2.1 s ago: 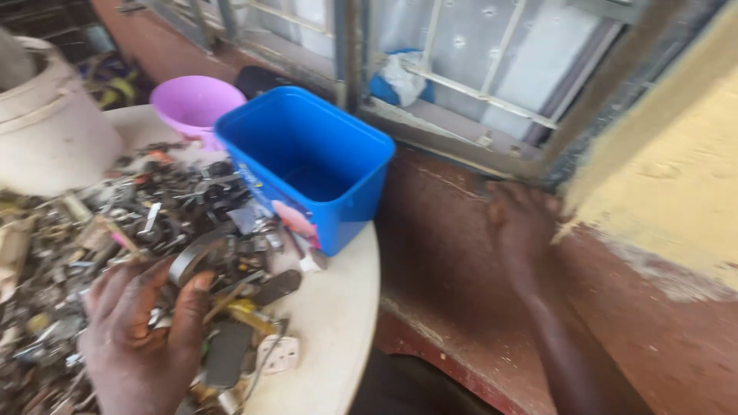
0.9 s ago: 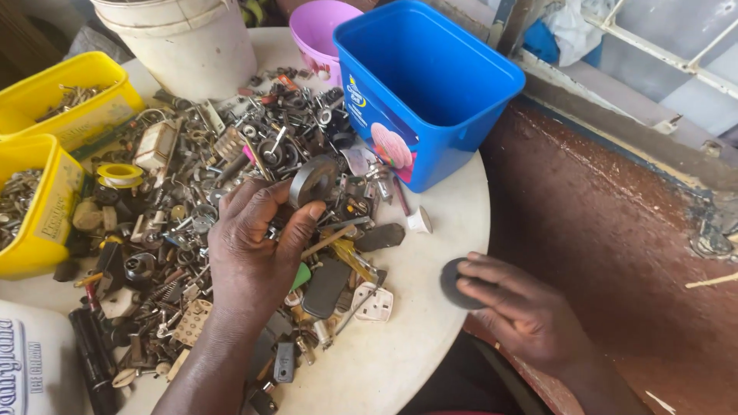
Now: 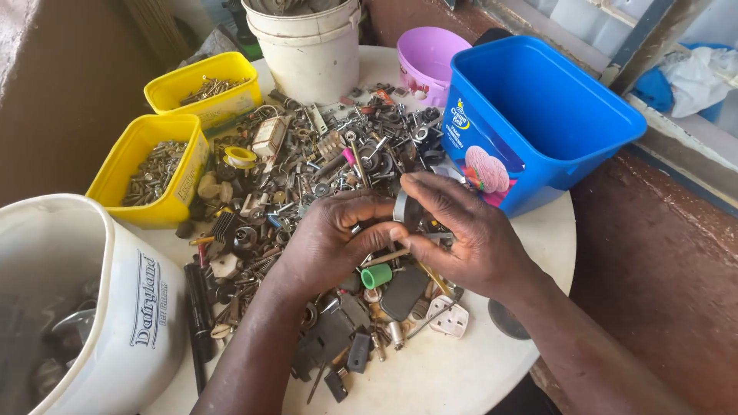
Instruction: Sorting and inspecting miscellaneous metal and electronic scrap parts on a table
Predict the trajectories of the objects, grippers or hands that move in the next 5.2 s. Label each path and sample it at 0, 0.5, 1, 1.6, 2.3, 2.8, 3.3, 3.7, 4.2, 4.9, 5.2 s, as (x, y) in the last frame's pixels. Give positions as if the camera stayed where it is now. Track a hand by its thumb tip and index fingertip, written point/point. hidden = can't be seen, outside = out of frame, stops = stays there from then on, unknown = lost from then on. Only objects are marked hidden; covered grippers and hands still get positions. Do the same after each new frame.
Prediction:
small thick ring magnet: (406, 209) (435, 204) (440, 225) (525, 309) (513, 303) (503, 305) stops
left hand: (404, 232)/(409, 217) (368, 186)/(367, 175) (411, 216)/(414, 213) (389, 196)/(393, 195) (387, 197)/(390, 195) (309, 183)/(308, 179) (344, 245)/(354, 219) (300, 206)/(300, 193) (285, 201)/(287, 178) (321, 223)/(302, 172) (316, 221)/(310, 172)
right hand: (405, 236)/(405, 182) (451, 207)/(420, 177) (457, 208)/(425, 230) (524, 342)/(509, 286) (515, 334)/(498, 277) (484, 271)/(480, 245) (374, 260)/(360, 224) (430, 195)/(407, 185) (367, 207)/(355, 179) (323, 200)/(314, 175) (328, 221)/(328, 200)

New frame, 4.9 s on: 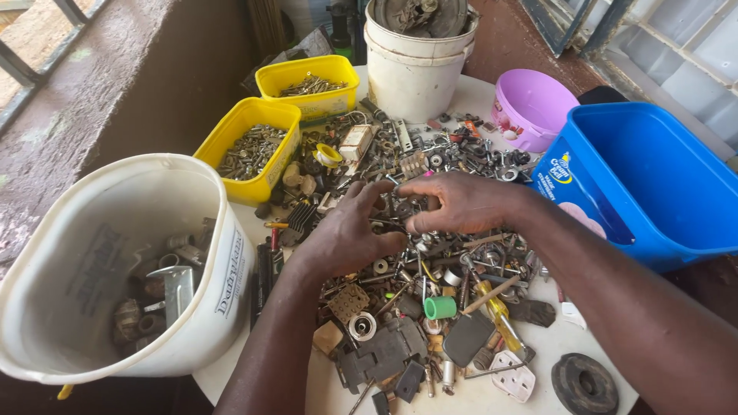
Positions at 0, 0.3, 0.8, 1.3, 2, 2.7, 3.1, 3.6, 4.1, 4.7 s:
flat rectangular metal piece: hidden hidden hidden (422, 202) (449, 206) (430, 204) (452, 183) (473, 170) (438, 212) (436, 161)
left hand: (402, 244)/(391, 189) (397, 241)/(403, 193) (388, 223)/(390, 212) (388, 209)/(383, 196) (435, 237)/(407, 183) (434, 213)/(425, 186) (408, 197)/(414, 183) (383, 192)/(390, 193) (382, 198)/(390, 192) (406, 187)/(403, 163)
right hand: (409, 222)/(398, 194) (408, 244)/(408, 222) (432, 226)/(416, 215) (442, 206)/(433, 193) (457, 214)/(447, 195) (445, 202)/(439, 190) (472, 187)/(466, 180) (490, 176)/(486, 172) (455, 219)/(457, 208) (442, 176)/(444, 161)

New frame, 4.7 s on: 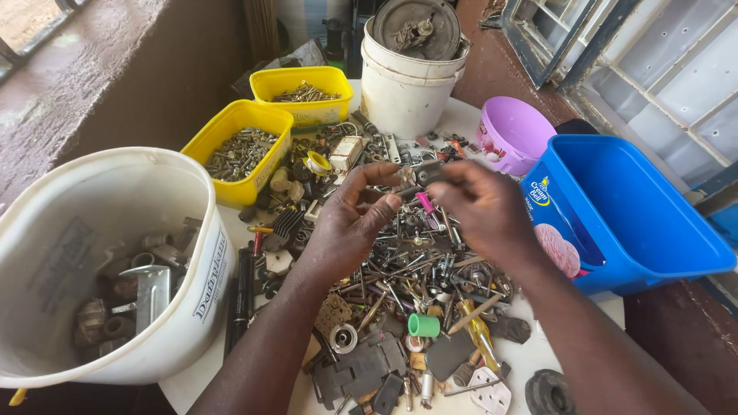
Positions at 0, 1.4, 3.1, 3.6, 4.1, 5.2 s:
flat rectangular metal piece: (429, 174) (568, 388) (564, 333) hidden hidden hidden
left hand: (399, 196)/(397, 173) (432, 244)/(431, 237) (431, 244)/(427, 234) (439, 255)/(446, 236) (435, 251)/(437, 234) (395, 196)/(398, 197)
right hand: (434, 189)/(436, 174) (589, 402)/(564, 370) (571, 332)/(559, 309) unknown

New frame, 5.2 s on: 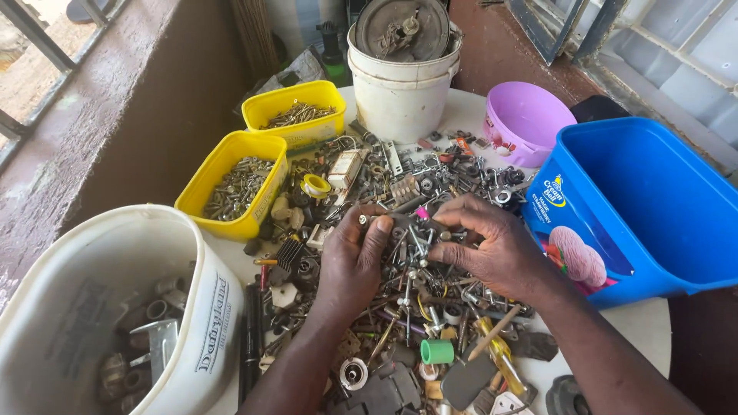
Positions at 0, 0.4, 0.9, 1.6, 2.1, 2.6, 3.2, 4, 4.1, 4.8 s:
flat rectangular metal piece: hidden (482, 194) (466, 211) (453, 212) (474, 196) (487, 240) (430, 228) hidden hidden hidden
small silver screw: (363, 219) (322, 213) (359, 219) (356, 218) (357, 218) (356, 218) (358, 216) (361, 215) (371, 221) hidden
left hand: (387, 221)/(392, 219) (339, 204)/(357, 210) (377, 219)/(385, 222) (377, 217)/(386, 221) (376, 216)/(384, 218) (373, 214)/(380, 217) (381, 217)/(384, 212) (387, 220)/(391, 214) (392, 222)/(398, 217) (450, 265)/(393, 205)
right hand: (430, 246)/(428, 223) (504, 192)/(491, 187) (485, 206)/(480, 188) (466, 217)/(456, 200) (483, 204)/(477, 185) (486, 244)/(467, 233) (439, 230)/(423, 201) (437, 218)/(431, 207) (407, 227)/(400, 215) (443, 214)/(441, 204)

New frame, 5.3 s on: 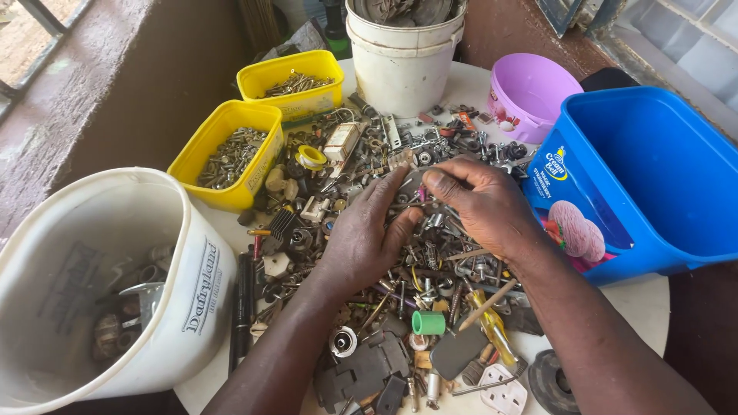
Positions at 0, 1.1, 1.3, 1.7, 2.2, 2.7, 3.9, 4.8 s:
large flat grey ring magnet: (415, 189) (418, 175) (444, 154) (410, 186) (417, 178) (422, 174) (396, 193) (407, 213)
left hand: (419, 208)/(407, 159) (391, 206)/(398, 182) (392, 202)/(396, 196) (399, 221)/(377, 185) (406, 209)/(384, 215) (397, 217)/(379, 173) (390, 206)/(381, 207) (404, 224)/(400, 220)
right hand: (428, 166)/(420, 171) (442, 153)/(432, 155) (462, 143)/(457, 146) (428, 173)/(426, 168) (434, 172)/(429, 164) (440, 169)/(437, 153) (410, 205)/(400, 179) (421, 194)/(410, 194)

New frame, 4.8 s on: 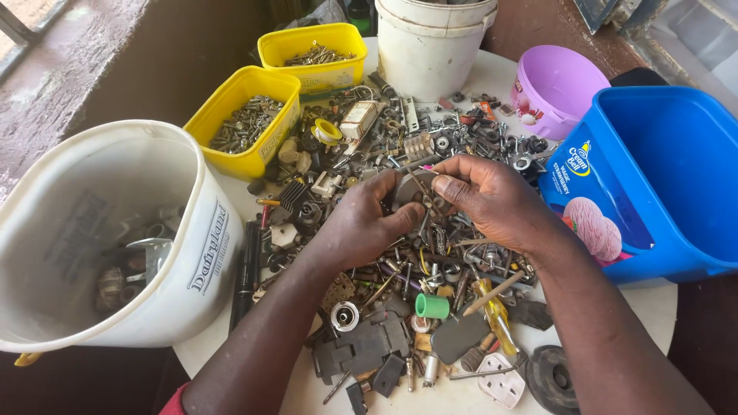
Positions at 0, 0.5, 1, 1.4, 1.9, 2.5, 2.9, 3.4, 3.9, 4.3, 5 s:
large flat grey ring magnet: (422, 197) (421, 201) (450, 160) (431, 172) (432, 183) (427, 188) (438, 194) (454, 174) (441, 176) (457, 155) (424, 181)
left hand: (419, 207)/(415, 203) (415, 190)/(424, 200) (416, 184)/(417, 194) (443, 208)/(415, 159) (426, 185)/(431, 187) (426, 182)/(431, 183) (425, 201)/(407, 229) (411, 181)/(404, 211) (394, 192)/(410, 167) (416, 191)/(410, 210) (417, 191)/(414, 161)
right hand: (439, 179)/(426, 178) (433, 193)/(417, 173) (467, 151)/(462, 139) (451, 162)/(448, 144) (437, 189)/(434, 164) (430, 176)/(423, 163) (441, 186)/(434, 160) (458, 167)/(457, 148) (446, 169)/(446, 147) (463, 147)/(464, 127) (438, 173)/(439, 156)

